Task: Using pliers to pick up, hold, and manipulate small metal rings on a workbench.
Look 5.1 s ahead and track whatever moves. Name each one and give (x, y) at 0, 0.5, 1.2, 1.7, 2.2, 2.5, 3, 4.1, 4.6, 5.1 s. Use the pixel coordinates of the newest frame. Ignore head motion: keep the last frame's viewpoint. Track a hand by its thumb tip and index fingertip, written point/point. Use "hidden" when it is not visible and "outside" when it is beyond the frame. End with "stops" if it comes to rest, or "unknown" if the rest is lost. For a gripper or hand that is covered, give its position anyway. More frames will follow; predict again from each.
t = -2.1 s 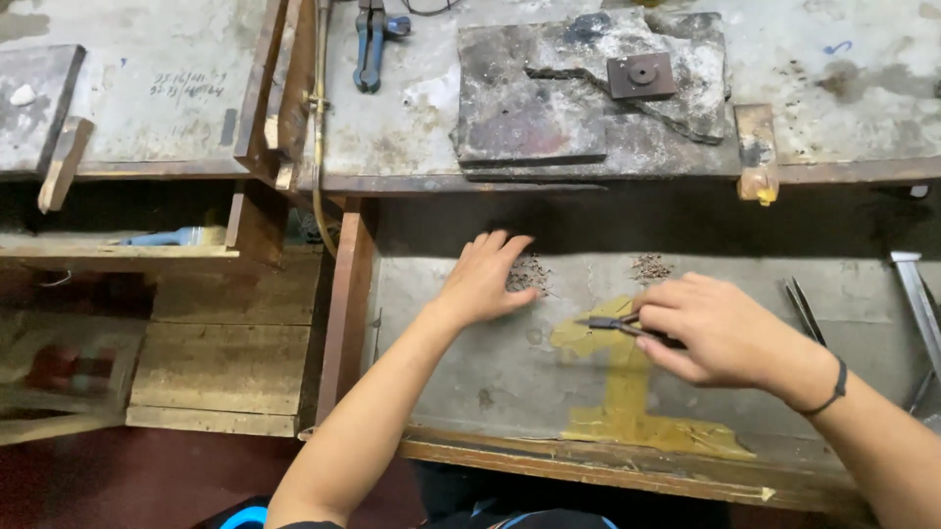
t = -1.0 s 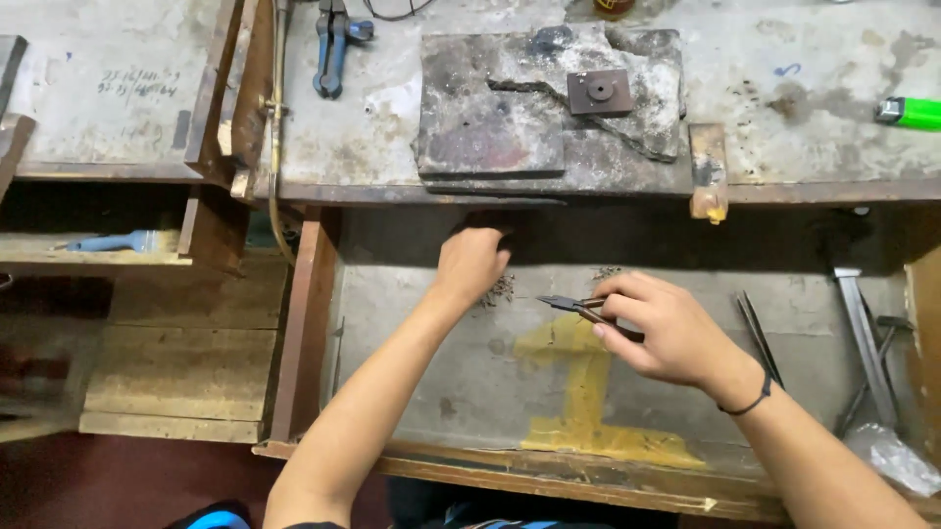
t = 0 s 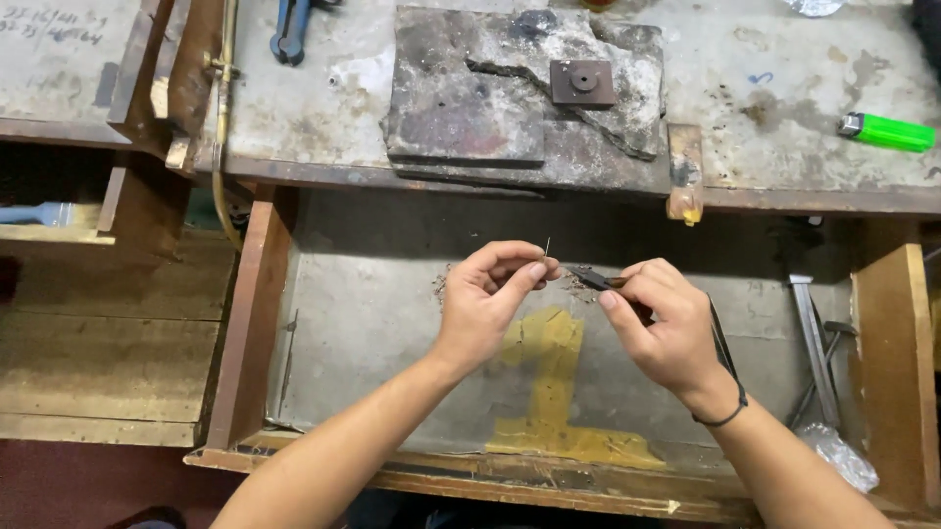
thin metal wire link with bead: (547, 253) (559, 262) (559, 267) (551, 275) (551, 274) (551, 273) (550, 273) (563, 267) stops
left hand: (542, 267)/(542, 248) (552, 272)/(555, 255) (552, 278)/(547, 265) (549, 281)/(543, 271) (552, 280)/(543, 268) (548, 278)/(542, 268) (546, 280)/(543, 270) (555, 283)/(558, 258) (556, 285)/(560, 260) (558, 291)/(557, 263)
right hand: (605, 286)/(620, 317) (594, 287)/(615, 317) (595, 288)/(618, 325) (589, 288)/(614, 316) (587, 285)/(611, 309) (585, 286)/(610, 312) (592, 284)/(608, 308) stops

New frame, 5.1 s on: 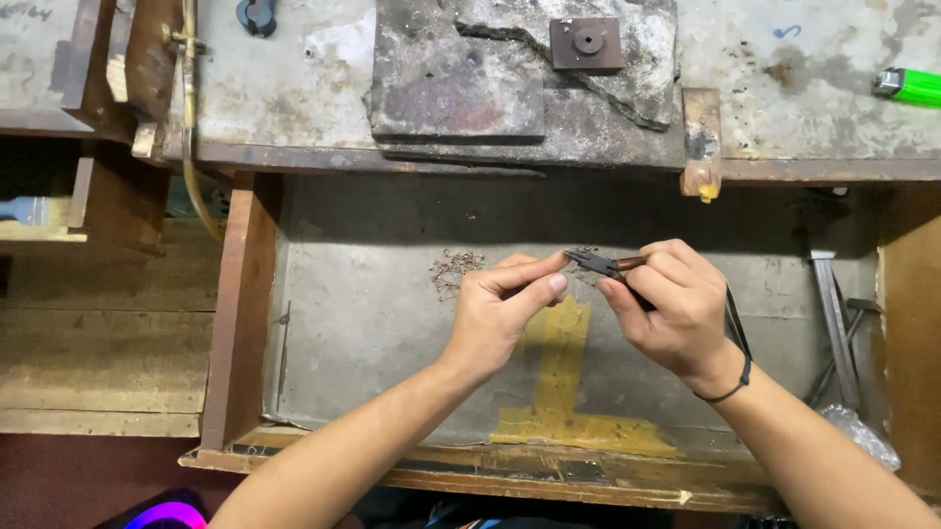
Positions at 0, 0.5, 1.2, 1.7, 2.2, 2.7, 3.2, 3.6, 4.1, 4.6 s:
small dark pliers with brown handles: (615, 269) (627, 250) (605, 261) (594, 273) (595, 273) (598, 271) (588, 277) (591, 285) stops
thin metal wire link with bead: (566, 257) (572, 267) (581, 280) (581, 292) (580, 293) (582, 290) (575, 288) (561, 265) stops
left hand: (562, 282)/(561, 251) (570, 288)/(563, 226) (576, 286)/(581, 272) (577, 292)/(583, 273) (578, 292)/(585, 275) (578, 289)/(580, 269) (576, 286)/(575, 269) (558, 272)/(555, 255) stops
right hand: (605, 271)/(626, 294) (610, 273)/(628, 288) (587, 284)/(592, 296) (575, 295)/(583, 310) (579, 295)/(584, 311) (578, 291)/(581, 306) (574, 301)/(585, 317) (598, 295)/(585, 318) (593, 297)/(589, 312) (593, 296)/(596, 314)

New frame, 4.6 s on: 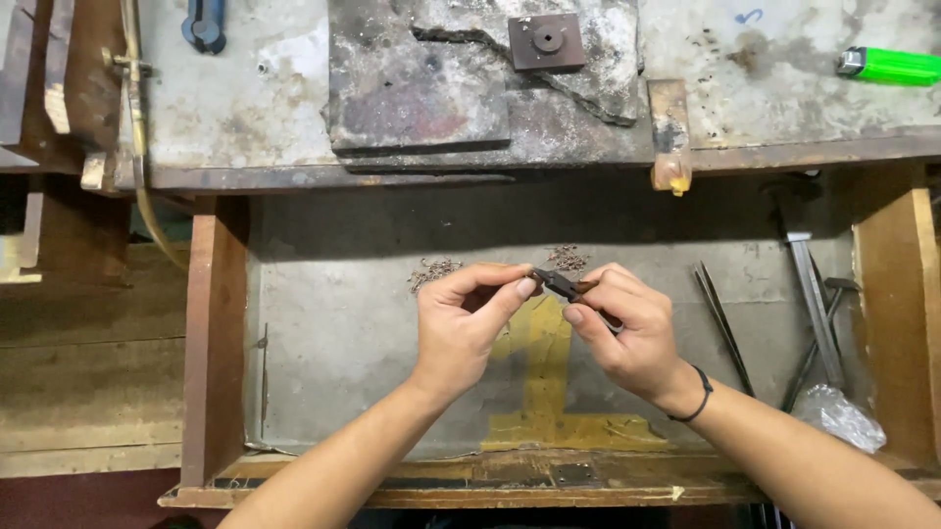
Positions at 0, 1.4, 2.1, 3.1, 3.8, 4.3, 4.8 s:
small dark pliers with brown handles: (572, 292) (566, 314) (572, 313) (564, 289) (563, 295) (569, 299) (581, 297)
thin metal wire link with bead: (532, 276) (546, 285) (549, 287) (535, 267) (541, 272) (545, 277) (546, 283)
right hand: (570, 301)/(575, 318) (588, 316)/(541, 328) (595, 309)/(607, 345) (582, 297)/(601, 327) (580, 297)/(594, 333) (587, 300)/(601, 337) (580, 306)/(597, 339)

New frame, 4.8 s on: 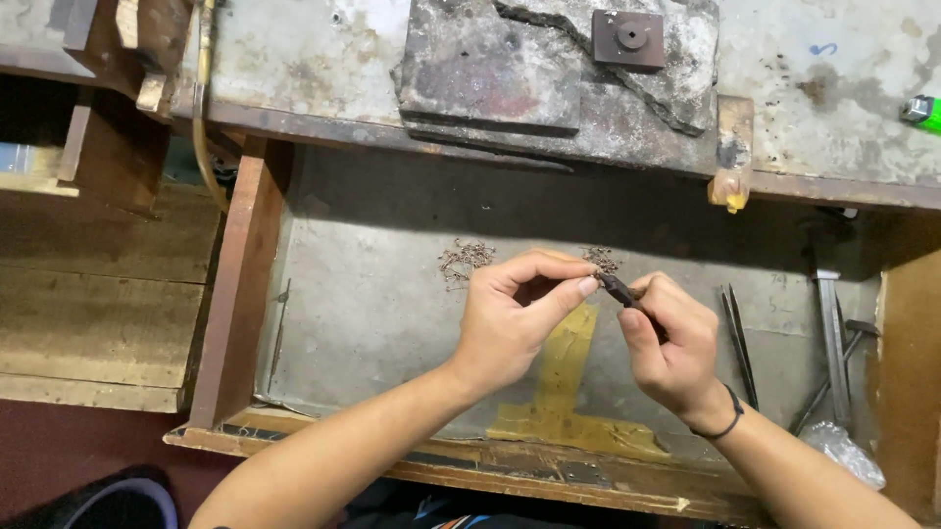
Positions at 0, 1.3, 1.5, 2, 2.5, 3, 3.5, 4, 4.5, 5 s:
small dark pliers with brown handles: (626, 297) (624, 294) (624, 294) (613, 295) (614, 300) (616, 298) (617, 300) (615, 313) (617, 335) (621, 356)
thin metal wire link with bead: (597, 276) (600, 275) (598, 274) (598, 272) (597, 275) (592, 275) (598, 277) (605, 289) (606, 314) (607, 337)
left hand: (593, 284)/(592, 266) (594, 284)/(594, 269) (595, 284)/(594, 269) (590, 277)/(593, 262) (593, 280)/(598, 263) (590, 284)/(591, 267) (594, 281)/(599, 265) (598, 293)/(609, 273) (603, 316)/(617, 299) (607, 341)/(621, 327)
right hand: (626, 305)/(634, 341) (628, 296)/(637, 335) (623, 299)/(631, 330) (625, 303)/(632, 344) (628, 306)/(642, 345) (627, 299)/(639, 341) (635, 295)/(635, 338) (632, 306)/(578, 339) (632, 334)/(594, 367) (631, 350)/(643, 386)

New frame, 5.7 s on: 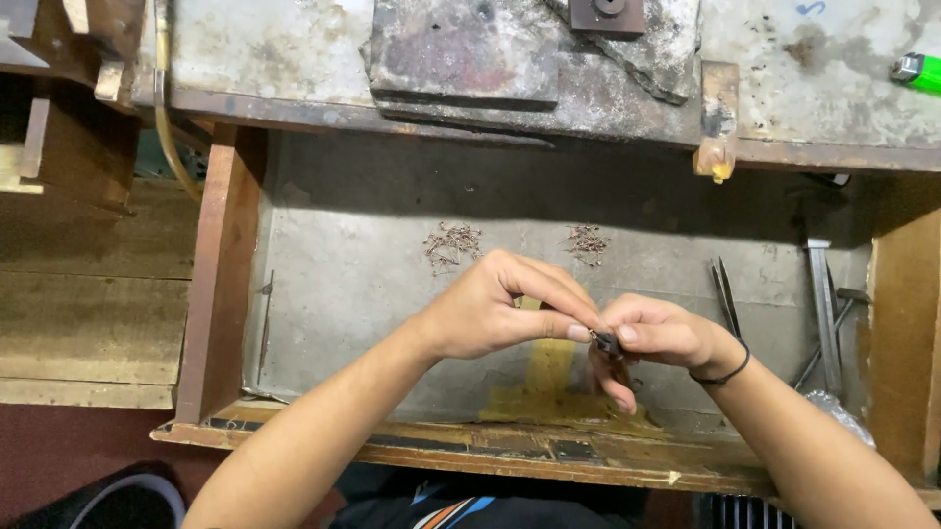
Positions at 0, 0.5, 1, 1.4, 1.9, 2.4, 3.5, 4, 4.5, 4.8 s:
small dark pliers with brown handles: (610, 348) (613, 352) (594, 276) (590, 276) (594, 284) (592, 280) (585, 322) (541, 390) (591, 414) (596, 470)
thin metal wire link with bead: (593, 334) (593, 337) (576, 252) (572, 250) (572, 253) (567, 243) hidden hidden hidden hidden
left hand: (589, 338)/(604, 322) (591, 340)/(606, 327) (568, 257)/(574, 244) (569, 254)/(574, 242) (568, 257)/(575, 248) (558, 246)/(563, 229) (550, 284)/(556, 279) (552, 252)/(567, 225) (481, 249)/(473, 235) (485, 247)/(478, 220)
right hand: (612, 332)/(634, 361) (618, 329)/(637, 373) (603, 275)/(567, 304) (603, 282)/(596, 318) (603, 283)/(615, 335) (598, 282)/(608, 323) (574, 336)/(597, 344) (538, 399)/(558, 388) (648, 528)/(634, 459) outside

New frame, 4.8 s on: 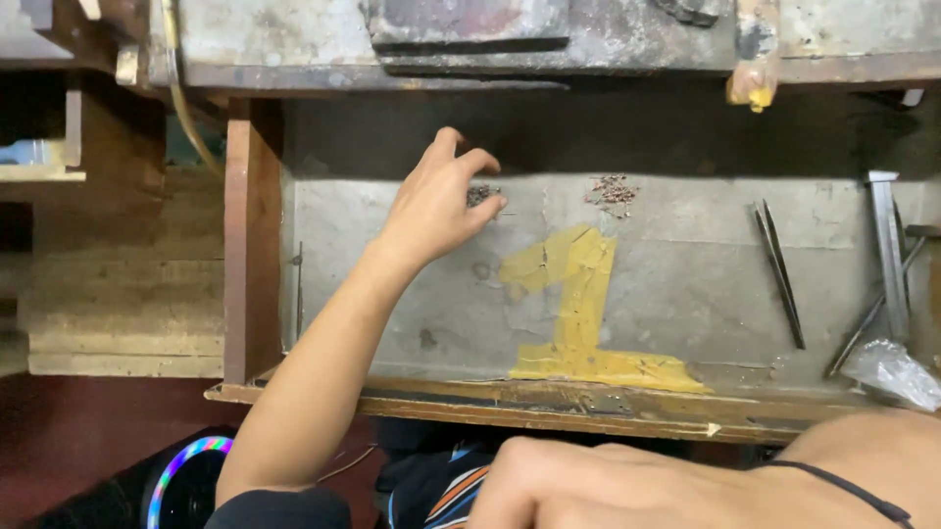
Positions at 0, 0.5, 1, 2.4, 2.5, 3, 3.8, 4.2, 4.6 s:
small dark pliers with brown handles: (608, 408) (620, 489) (624, 188) (612, 198) (612, 200) (606, 200) (616, 198) (605, 214) (602, 224)
thin metal wire link with bead: hidden hidden hidden hidden hidden hidden (565, 185) (559, 195) (561, 206)
left hand: (501, 201)/(492, 174) (489, 193)/(475, 146) (485, 226)/(496, 216) (505, 209)/(512, 182) (505, 208)/(512, 179) (511, 193)/(516, 182) (541, 202)/(561, 181) (551, 202)/(559, 182) (554, 208)/(568, 192)
right hand: outside (716, 434)/(664, 392) (607, 207)/(635, 213) (608, 215)/(625, 220) (606, 215)/(623, 221) (604, 218)/(619, 223) (619, 208)/(627, 232) (607, 225)/(625, 246) (605, 222)/(623, 255)

